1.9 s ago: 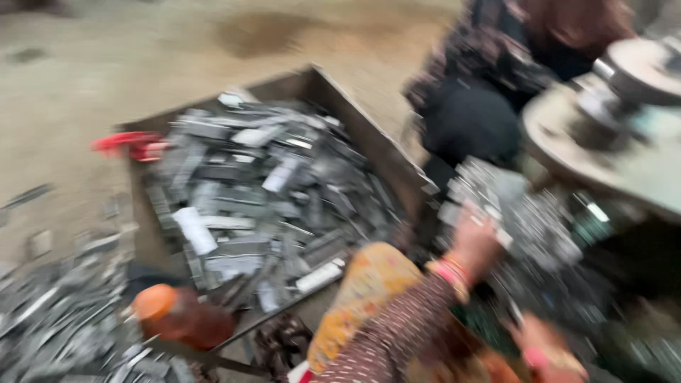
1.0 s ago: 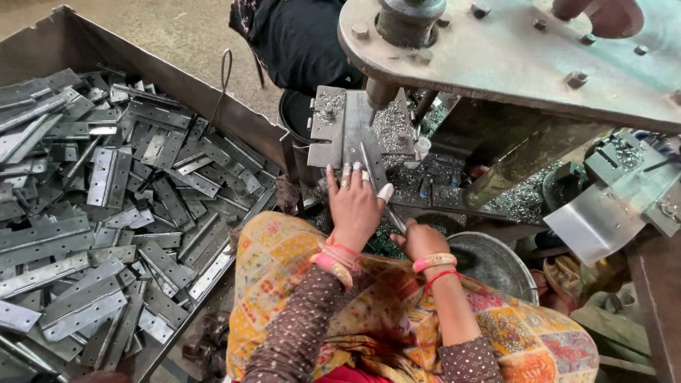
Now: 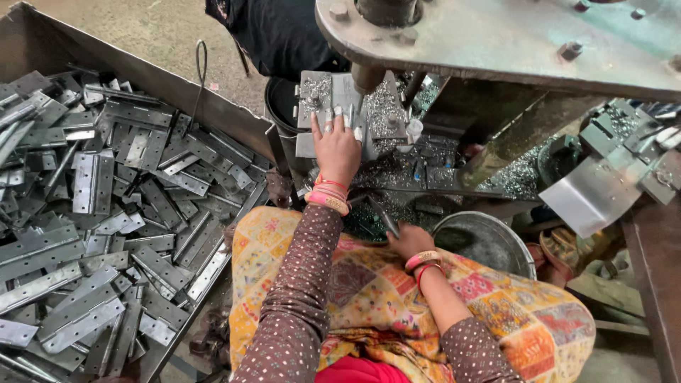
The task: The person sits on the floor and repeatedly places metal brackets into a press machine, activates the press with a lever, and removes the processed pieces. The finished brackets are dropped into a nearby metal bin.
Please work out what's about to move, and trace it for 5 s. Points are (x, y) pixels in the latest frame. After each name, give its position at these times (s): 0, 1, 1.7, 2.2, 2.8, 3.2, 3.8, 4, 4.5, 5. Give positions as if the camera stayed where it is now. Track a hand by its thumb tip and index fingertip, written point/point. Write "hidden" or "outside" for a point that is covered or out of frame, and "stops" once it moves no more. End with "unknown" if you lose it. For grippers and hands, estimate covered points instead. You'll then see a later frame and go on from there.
steel hinge bracket: (347, 117) (358, 123) (353, 115) (351, 114) (346, 117) (351, 111) (345, 108) (349, 110) (346, 104) (341, 103)
bent metal press lever: (385, 218) (394, 211) (394, 211) (391, 218) (388, 224) (396, 206) (382, 214) (387, 210) (384, 211) (380, 215)
left hand: (352, 139)/(345, 138) (365, 153)/(354, 148) (359, 147)/(353, 138) (351, 152)/(348, 139) (353, 148)/(345, 136) (354, 148)/(349, 143) (348, 147)/(343, 135) (353, 143)/(347, 133) (347, 141)/(342, 135) (345, 136)/(338, 128)
right hand: (387, 236)/(398, 235) (394, 231)/(410, 229) (395, 227)/(412, 224) (387, 234)/(398, 229) (386, 237)/(399, 234) (389, 222)/(405, 220) (380, 233)/(395, 230) (385, 227)/(403, 226) (383, 230)/(396, 228) (384, 230)/(399, 230)

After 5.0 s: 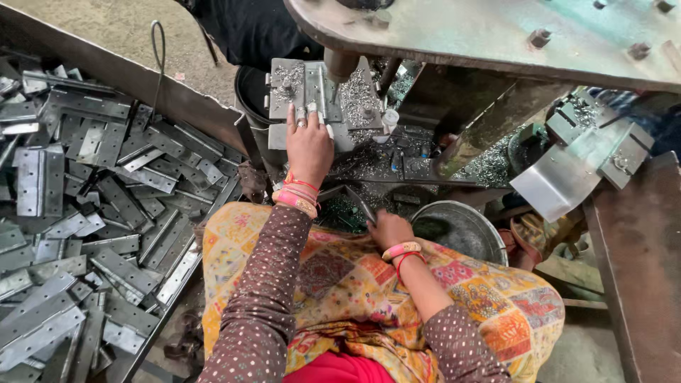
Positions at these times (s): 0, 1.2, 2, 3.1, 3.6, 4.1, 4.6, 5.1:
steel hinge bracket: (319, 94) (313, 92) (308, 71) stops
steel hinge bracket: hidden hidden hidden (74, 220) (144, 197) (321, 130) (324, 116) (315, 115)
bent metal press lever: (363, 206) (351, 192) (366, 192) (355, 178) (355, 192) (368, 194) (367, 194) (356, 209)
left hand: (325, 128)/(317, 120) (320, 121)/(313, 119) (240, 181)/(236, 166) (122, 202)/(114, 202) (145, 217)/(108, 204) (320, 151)/(304, 129) (334, 144)/(322, 138) (321, 140)/(309, 132)
right hand: (368, 221)/(383, 221) (360, 216)/(371, 211) (368, 204)/(379, 195) (375, 183)/(380, 181) (370, 198)/(375, 196) (373, 199)/(380, 193) (371, 215)/(387, 212) (358, 223)/(373, 229)

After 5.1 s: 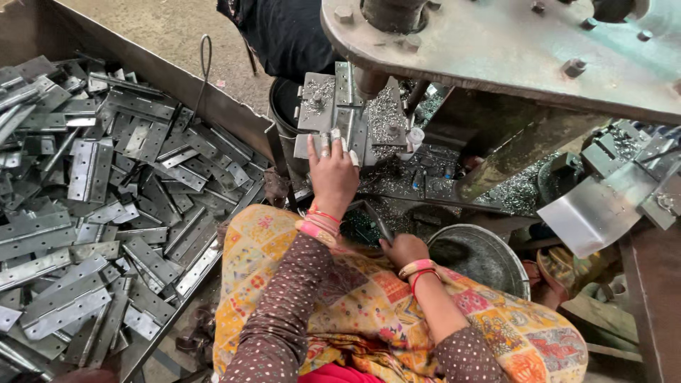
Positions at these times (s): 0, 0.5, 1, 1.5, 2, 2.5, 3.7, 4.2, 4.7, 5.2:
steel hinge bracket: (349, 130) (345, 124) (346, 116) (347, 117) (352, 111) (347, 100) (371, 158) (358, 131) (352, 149) (350, 129)
bent metal press lever: (380, 224) (384, 207) (377, 216) (378, 227) (384, 214) (380, 218) (385, 206) (383, 211) (385, 213) (379, 221)
left hand: (352, 153)/(342, 145) (351, 146)/(339, 138) (348, 143)/(340, 136) (348, 146)/(341, 142) (353, 144)/(348, 142) (350, 137)/(346, 135) (360, 185)/(358, 174) (352, 144)/(354, 136) (346, 174)/(336, 160) (350, 153)/(340, 148)
right hand: (380, 238)/(395, 246) (382, 230)/(401, 226) (378, 237)/(394, 236) (382, 241)/(395, 239) (383, 235)/(397, 235) (381, 232)/(392, 230) (389, 214)/(396, 209) (384, 219)/(390, 212) (382, 221)/(390, 208) (382, 239)/(392, 244)

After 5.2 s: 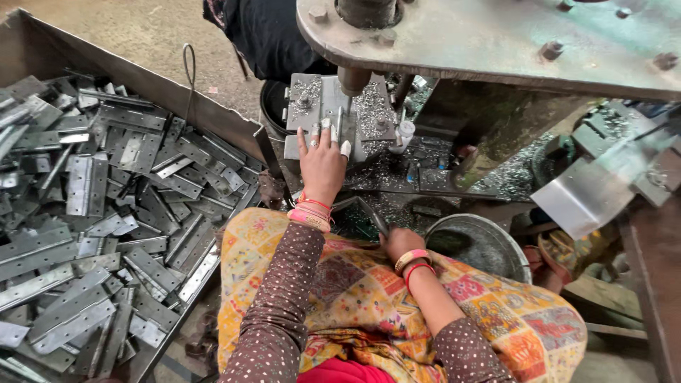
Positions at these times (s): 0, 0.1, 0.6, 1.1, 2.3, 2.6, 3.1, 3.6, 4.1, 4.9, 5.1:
steel hinge bracket: (337, 128) (337, 125) (338, 117) (342, 117) (338, 87) stops
steel hinge bracket: hidden hidden hidden hidden hidden hidden (175, 179) (196, 212) (318, 130) (343, 131) (344, 132)
bent metal press lever: (376, 218) (375, 218) (381, 214) (382, 213) (385, 216) (393, 201) (389, 204) (384, 207) (385, 207) (384, 212) (386, 213)
left hand: (340, 153)/(330, 148) (339, 155)/(332, 147) (343, 142)/(337, 138) (346, 139)/(336, 133) (343, 126)/(339, 118) (305, 159)/(305, 152) (196, 177)/(180, 178) (200, 209)/(175, 207) (310, 140)/(303, 120) (346, 152)/(340, 146) (348, 149)/(342, 143)
right hand: (379, 236)/(390, 240) (379, 236)/(390, 236) (387, 236)/(398, 233) (391, 236)/(401, 231) (384, 235)/(397, 237) (390, 218)/(405, 207) (403, 205)/(404, 200) (402, 210)/(402, 207) (396, 214)/(398, 209) (385, 223)/(395, 213) (385, 229)/(402, 225)

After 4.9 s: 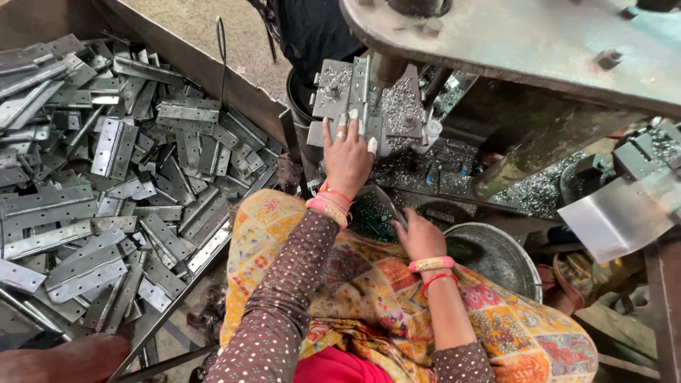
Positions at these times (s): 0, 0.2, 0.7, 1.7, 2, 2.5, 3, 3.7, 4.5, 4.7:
steel hinge bracket: (363, 124) (364, 126) (364, 123) (364, 117) (368, 102) (365, 99) (362, 78) (371, 144) (339, 130) (362, 131)
left hand: (363, 146)/(358, 139) (366, 143)/(360, 137) (365, 150)/(359, 138) (365, 147)/(360, 142) (371, 136)/(366, 133) (366, 136)/(362, 129) (359, 120)/(359, 124) (362, 169)/(362, 160) (347, 147)/(325, 130) (372, 156)/(354, 138)
right hand: (393, 221)/(405, 213) (393, 227)/(410, 226) (389, 240)/(403, 242) (389, 235)/(407, 239) (396, 229)/(412, 228) (390, 232)/(405, 234) (389, 233)/(401, 235) (403, 206)/(418, 193) (400, 207)/(409, 197) (400, 207)/(407, 199)

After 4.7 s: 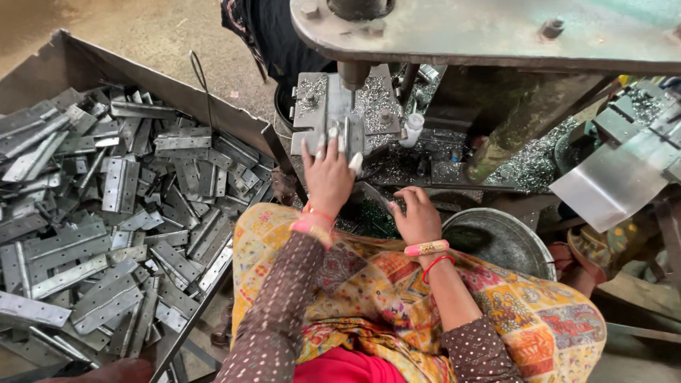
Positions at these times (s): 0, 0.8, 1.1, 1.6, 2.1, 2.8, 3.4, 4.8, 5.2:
steel hinge bracket: (345, 136) (341, 125) (341, 119) (342, 113) (342, 102) (341, 85) (342, 91) stops
steel hinge bracket: hidden hidden hidden hidden hidden hidden (197, 173) (222, 187) (335, 153)
bent metal press lever: (381, 200) (389, 208) (389, 220) (391, 201) (388, 213) (394, 209) (402, 201) (397, 206) (392, 206)
left hand: (357, 158)/(338, 144) (348, 149)/(341, 144) (345, 143)/(342, 138) (349, 140)/(343, 136) (354, 141)/(347, 134) (351, 121)/(346, 112) (215, 177)/(207, 178) (227, 203)/(225, 200) (323, 173)/(318, 161)
right hand: (392, 204)/(398, 195) (388, 225)/(406, 218) (390, 235)/(404, 232) (392, 220)/(409, 215) (393, 230)/(405, 227) (396, 229)/(409, 228) (403, 212)/(415, 203) (397, 215)/(409, 207) (393, 216)/(404, 206)

